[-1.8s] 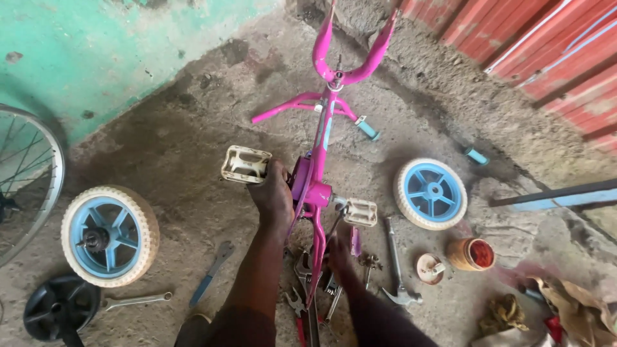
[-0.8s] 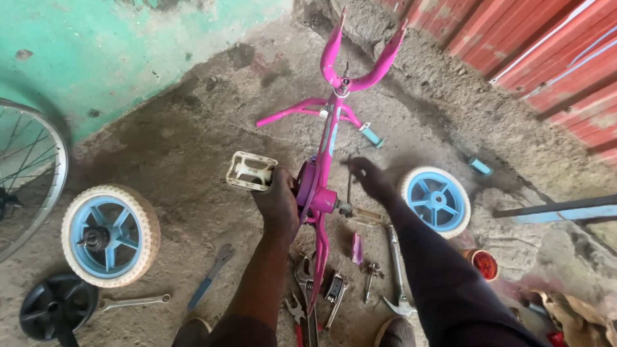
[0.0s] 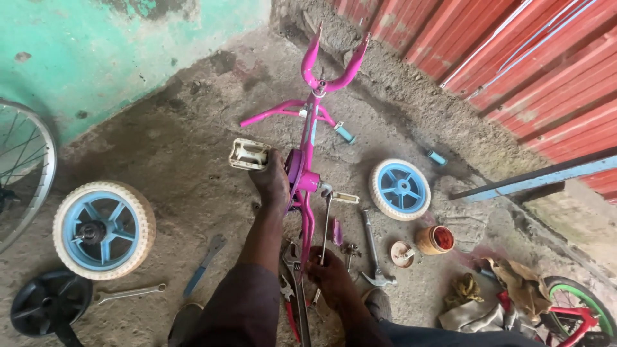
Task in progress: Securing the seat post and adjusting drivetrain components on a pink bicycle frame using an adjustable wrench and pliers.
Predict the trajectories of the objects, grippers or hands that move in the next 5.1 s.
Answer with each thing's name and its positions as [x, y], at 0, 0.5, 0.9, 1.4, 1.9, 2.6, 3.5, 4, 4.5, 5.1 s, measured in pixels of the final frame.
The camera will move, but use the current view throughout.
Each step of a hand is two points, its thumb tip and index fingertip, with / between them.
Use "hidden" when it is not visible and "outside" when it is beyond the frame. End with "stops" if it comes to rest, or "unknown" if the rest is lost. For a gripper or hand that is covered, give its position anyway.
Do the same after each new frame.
silver combination wrench: [326, 227] [339, 169] [323, 185] [332, 223] [333, 169] [321, 223] [328, 204] [350, 176] [323, 219] [344, 161]
left hand: [275, 153]/[264, 151] [275, 155]/[270, 164] [276, 155]/[274, 164] [277, 154]/[264, 151] [278, 158]/[274, 164] [272, 156]/[265, 153] [277, 152]/[275, 164] [279, 151]/[278, 162] [279, 150]/[280, 159] [276, 153]/[268, 152]
right hand: [307, 267]/[307, 251] [347, 134]/[346, 134] [333, 185]/[330, 184] [327, 238]/[326, 246] [331, 134]/[328, 131] [320, 240]/[308, 244] [345, 203]/[326, 201] [427, 190]/[379, 189] [392, 198]/[361, 196] [428, 216]/[406, 229]

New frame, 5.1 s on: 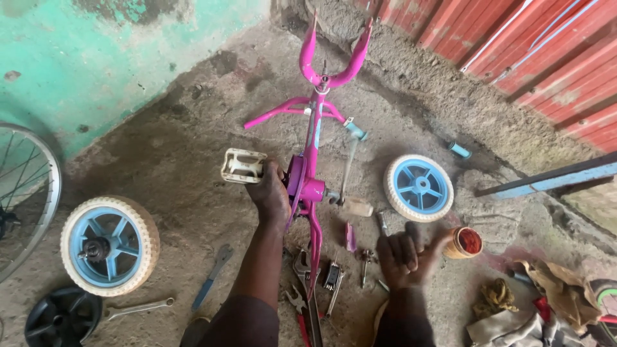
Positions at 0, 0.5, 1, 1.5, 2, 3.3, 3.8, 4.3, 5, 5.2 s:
pink bicycle frame: [309, 162] [311, 160] [309, 159] [311, 165] [316, 164] [296, 164] [295, 164] [300, 159] [305, 161] [306, 159]
white plastic pedal: [358, 206] [308, 249] stops
silver combination wrench: [348, 169] [339, 202] [339, 234] [339, 262] [339, 286] [371, 272] [371, 272] [371, 272] hidden hidden
large black adjustable wrench: [309, 296] [309, 296] [309, 296] [309, 296] [309, 296] [312, 300] [314, 290] [326, 267] [397, 274] [387, 277]
left hand: [276, 161]/[266, 161] [275, 157]/[275, 172] [274, 157]/[275, 170] [274, 160]/[270, 163] [281, 154]/[277, 177] [247, 150]/[244, 149] [250, 150]/[241, 144] [258, 159]/[258, 169] [259, 156]/[268, 166] [256, 152]/[262, 158]
right hand: [448, 223]/[422, 240] [428, 222]/[407, 228] [352, 235]/[354, 238] [343, 271]/[340, 275] [353, 244]/[339, 248] [307, 314]/[320, 304] [309, 302]/[306, 308] [330, 267]/[314, 287] [418, 216]/[376, 238] [390, 222]/[367, 243]

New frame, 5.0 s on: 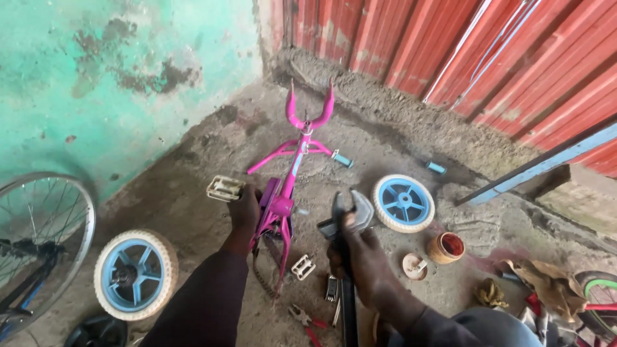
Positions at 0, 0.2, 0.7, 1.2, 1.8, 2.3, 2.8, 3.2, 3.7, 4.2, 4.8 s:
large black adjustable wrench: [347, 260] [343, 262] [366, 257] [362, 255] [364, 252] [360, 258] [344, 241] [318, 271] [305, 266] [294, 268] [311, 287]
left hand: [251, 187]/[259, 194] [249, 184]/[254, 189] [248, 186]/[248, 189] [249, 186]/[248, 191] [250, 187]/[250, 191] [249, 186]/[244, 190] [247, 185]/[238, 192] [248, 189]/[243, 194] [254, 189]/[248, 190] stops
right hand: [351, 212]/[328, 233] [330, 217]/[320, 236] [349, 221]/[343, 241] [352, 226]/[339, 234] [354, 217]/[344, 237] [345, 219]/[339, 242] [318, 218]/[318, 220] [314, 262]/[309, 262] [299, 248]/[295, 256] [293, 254]/[292, 258] [308, 284]/[305, 291]

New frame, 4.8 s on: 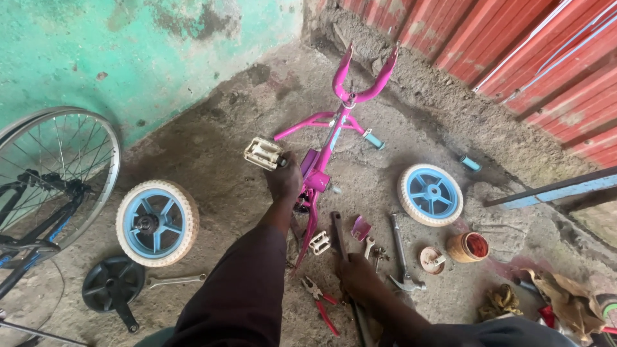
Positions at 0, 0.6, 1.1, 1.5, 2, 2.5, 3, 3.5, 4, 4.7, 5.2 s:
pink bicycle frame: [323, 162] [322, 156] [319, 166] [322, 166] [318, 166] [315, 165] [317, 165] [318, 150] [326, 152] [339, 138] [331, 139]
large black adjustable wrench: [347, 270] [336, 286] [332, 261] stops
left hand: [289, 155]/[282, 155] [283, 152]/[279, 155] [280, 158]/[276, 161] [283, 158]/[282, 163] [277, 160]/[273, 164] [273, 167]/[271, 164] [280, 159]/[276, 158] [275, 132]/[274, 142] [287, 143]/[285, 149] [298, 127]/[294, 134] [298, 119]/[285, 123]
right hand: [339, 265]/[334, 270] [334, 289]/[339, 288] [319, 198]/[326, 187] [321, 195]/[326, 192] [332, 193]/[325, 189] [320, 211]/[324, 191] [320, 212]/[326, 190] [305, 188]/[316, 184] [421, 51]/[394, 57] [434, 56]/[408, 68] [414, 69]/[411, 76]

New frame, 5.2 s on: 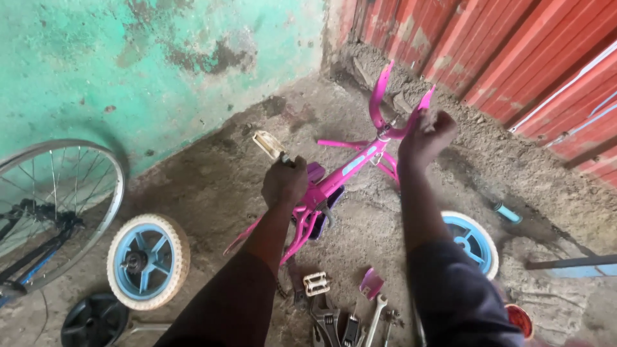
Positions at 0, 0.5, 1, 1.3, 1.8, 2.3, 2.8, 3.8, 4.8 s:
left hand: [299, 157]/[288, 161] [294, 160]/[294, 169] [296, 162]/[296, 171] stops
right hand: [426, 109]/[425, 115] [314, 214]/[325, 203] [314, 211]/[319, 211] [316, 215]/[325, 204] [322, 207]/[318, 216] [315, 208]/[325, 207] [328, 208]/[322, 214] [325, 208]/[325, 213] [331, 210]/[325, 214]

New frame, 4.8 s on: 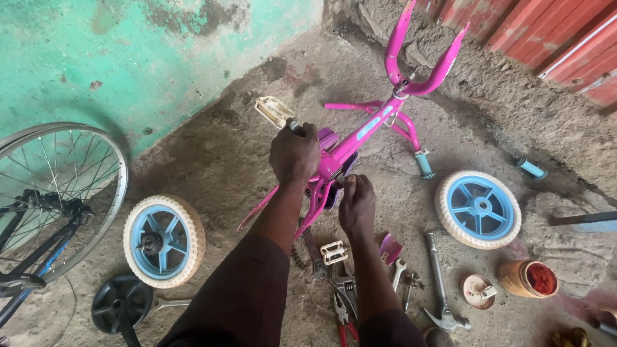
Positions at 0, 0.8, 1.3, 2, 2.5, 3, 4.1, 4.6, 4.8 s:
small metal ring nut: hidden hidden hidden hidden hidden hidden [353, 196] [324, 236] [315, 247]
right hand: [347, 178]/[341, 183] [329, 189]/[344, 181] [345, 188]/[347, 182] [331, 189]/[344, 177] [365, 198]/[358, 197] [327, 182]/[340, 175] [344, 201]/[346, 194] [331, 247]/[331, 234] [327, 257]/[324, 247]

